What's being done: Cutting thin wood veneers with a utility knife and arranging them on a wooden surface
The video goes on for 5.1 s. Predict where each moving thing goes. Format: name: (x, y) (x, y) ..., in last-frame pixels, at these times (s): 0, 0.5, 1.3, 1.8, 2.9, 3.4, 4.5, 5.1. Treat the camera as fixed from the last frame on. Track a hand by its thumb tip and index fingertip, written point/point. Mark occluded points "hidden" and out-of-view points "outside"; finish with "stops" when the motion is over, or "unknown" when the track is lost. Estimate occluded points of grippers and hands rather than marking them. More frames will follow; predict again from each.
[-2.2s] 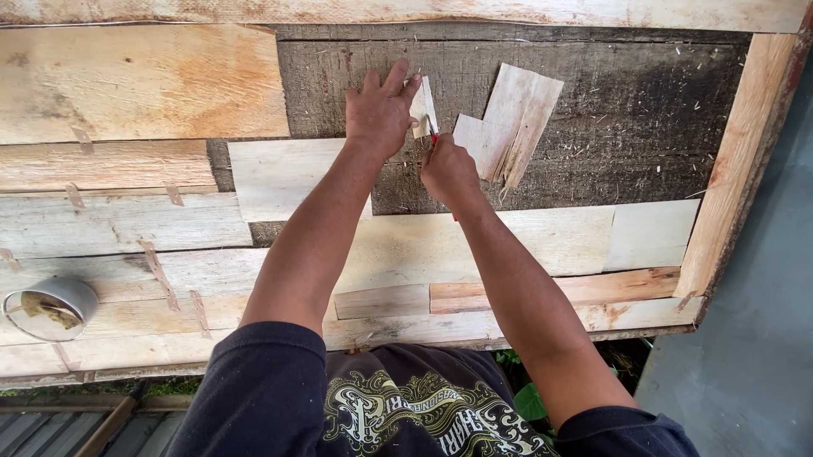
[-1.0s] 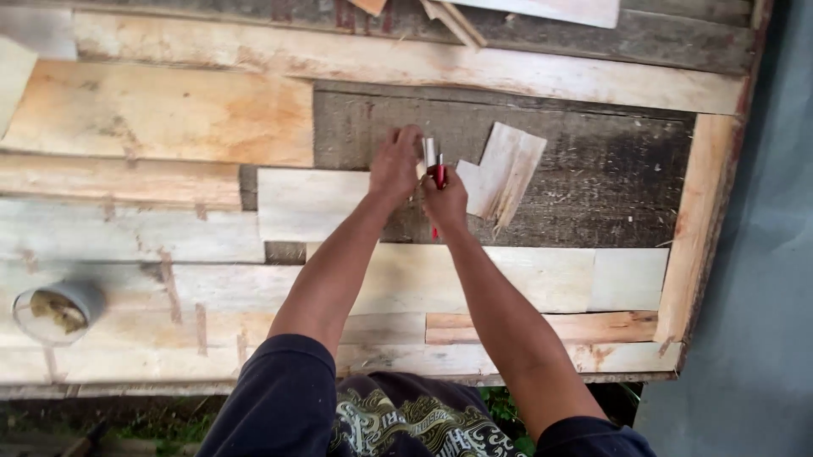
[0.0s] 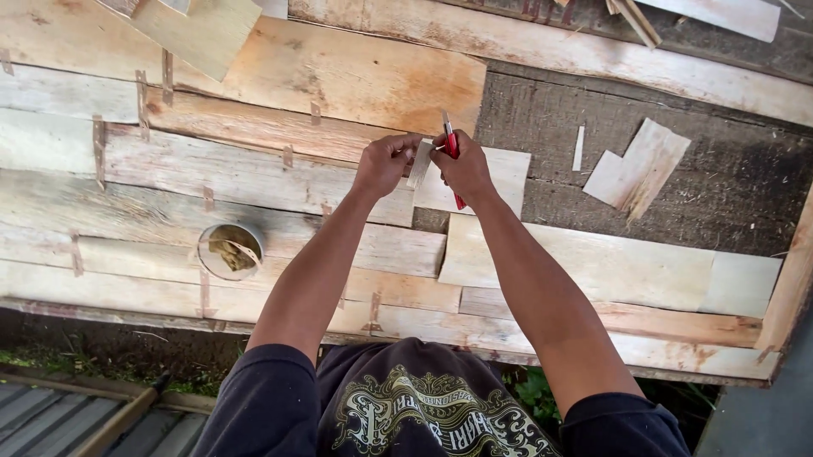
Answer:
red utility knife: (453, 155) (437, 132) (434, 136) (430, 140) (551, 222) (537, 209) (538, 209) (631, 232)
left hand: (412, 152)/(424, 140) (402, 158)/(411, 129) (405, 166)/(411, 130) (403, 167)/(410, 131) (418, 200)/(421, 179) (417, 207)/(415, 180) (411, 209)/(418, 186) (516, 221)/(523, 204)
right hand: (433, 155)/(435, 147) (423, 138)/(426, 131) (423, 145)/(424, 130) (421, 149)/(424, 135) (540, 205)/(549, 206) (519, 210)/(528, 206) (521, 211)/(530, 207) (628, 213)/(631, 218)

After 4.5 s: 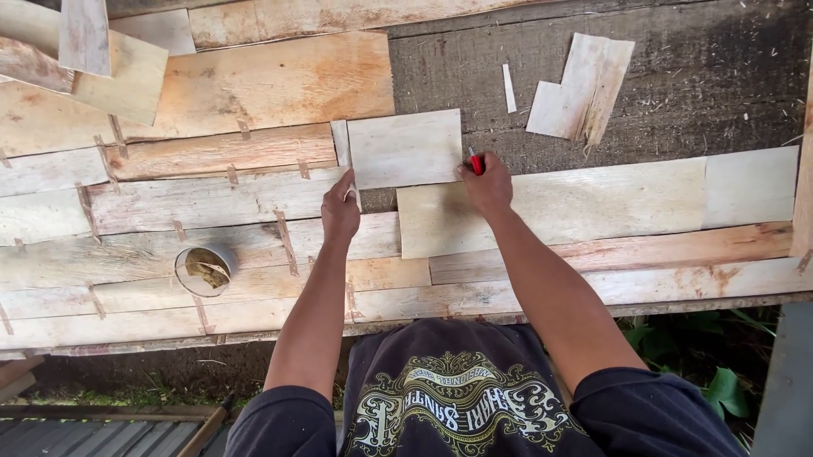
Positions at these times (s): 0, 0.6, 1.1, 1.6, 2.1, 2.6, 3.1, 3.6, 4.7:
red utility knife: (476, 164) (580, 162) (589, 155) (575, 160) (492, 246) (429, 258) (416, 254) (413, 246) (399, 253)
L-shaped pale veneer piece: (583, 91) (583, 91) (574, 89) (588, 89) (500, 174) (388, 237) (383, 239) (389, 237) (398, 238)
left hand: (350, 196)/(352, 173) (456, 182)/(456, 163) (529, 166)/(524, 145) (536, 150)/(519, 137) (461, 196)/(455, 187) (359, 244)/(352, 234) (357, 244)/(352, 234) (363, 242)/(359, 233) (365, 244)/(365, 227)
right hand: (458, 171)/(469, 164) (570, 142)/(577, 147) (575, 135)/(582, 143) (569, 135)/(570, 142) (482, 226)/(480, 229) (413, 265)/(416, 255) (398, 260)/(411, 242) (398, 250)/(411, 238) (388, 250)/(396, 258)

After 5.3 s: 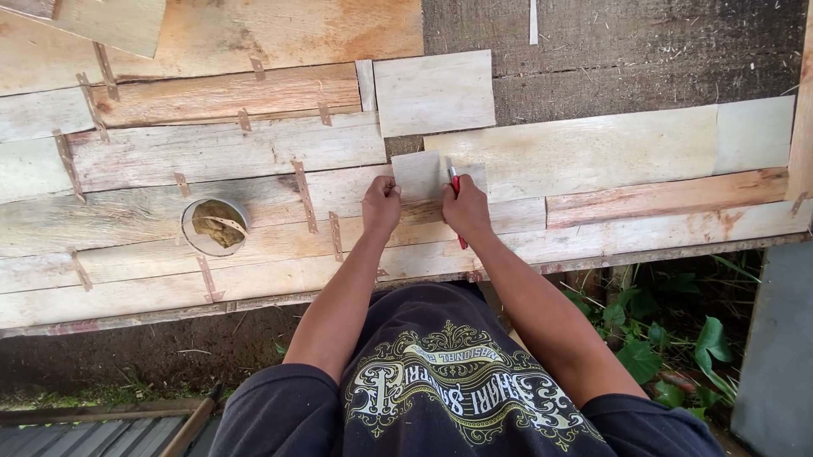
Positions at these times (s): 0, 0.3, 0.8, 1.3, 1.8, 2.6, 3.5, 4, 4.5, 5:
red utility knife: (456, 196) (447, 199) (490, 166) (594, 81) (587, 51) (589, 55) (599, 59) (602, 62) (613, 63) (597, 56)
L-shaped pale veneer piece: (431, 185) (425, 186) (472, 148) (576, 65) (581, 26) stops
left hand: (397, 190)/(397, 185) (383, 189)/(384, 187) (428, 152)/(428, 150) (530, 67)/(533, 63) (555, 34)/outside (570, 42)/(574, 8) stops
right hand: (441, 187)/(449, 196) (437, 198)/(442, 208) (484, 170)/(489, 177) (590, 82)/(591, 94) (586, 49)/(587, 59) (587, 38)/(590, 47) (598, 46)/(598, 51) (596, 48)/(598, 55) (608, 40)/(606, 58) (595, 33)/(597, 38)

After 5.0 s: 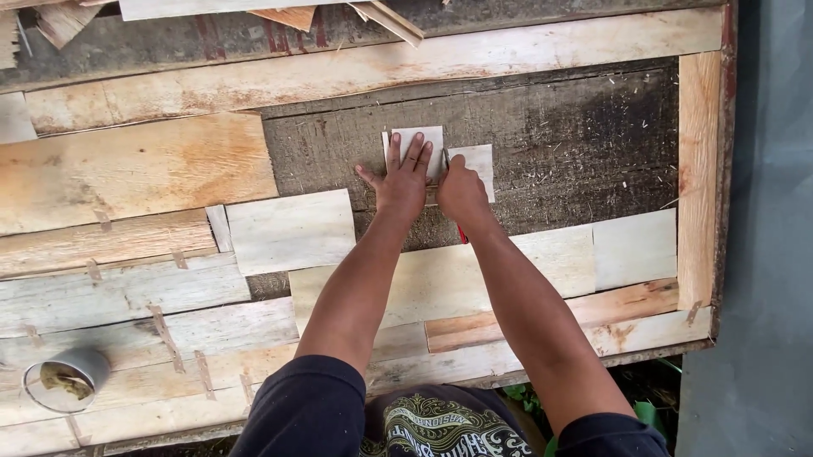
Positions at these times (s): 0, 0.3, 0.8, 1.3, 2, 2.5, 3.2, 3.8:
red utility knife: (453, 193) (453, 199) (456, 223) (457, 204) (452, 202) (454, 237) (474, 235) (498, 215)
left hand: (428, 180)/(428, 146) (428, 180)/(428, 146) (427, 178)/(429, 145) (426, 181)/(428, 148) (425, 182)/(428, 149) (423, 181)/(427, 148) (436, 195)/(442, 174) (391, 191)/(404, 154)
right hand: (447, 174)/(454, 174) (445, 180)/(453, 178) (446, 208)/(450, 207) (453, 169)/(457, 175) (443, 183)/(447, 188) (450, 214)/(449, 215) (457, 215)/(454, 224) (481, 197)/(487, 191)

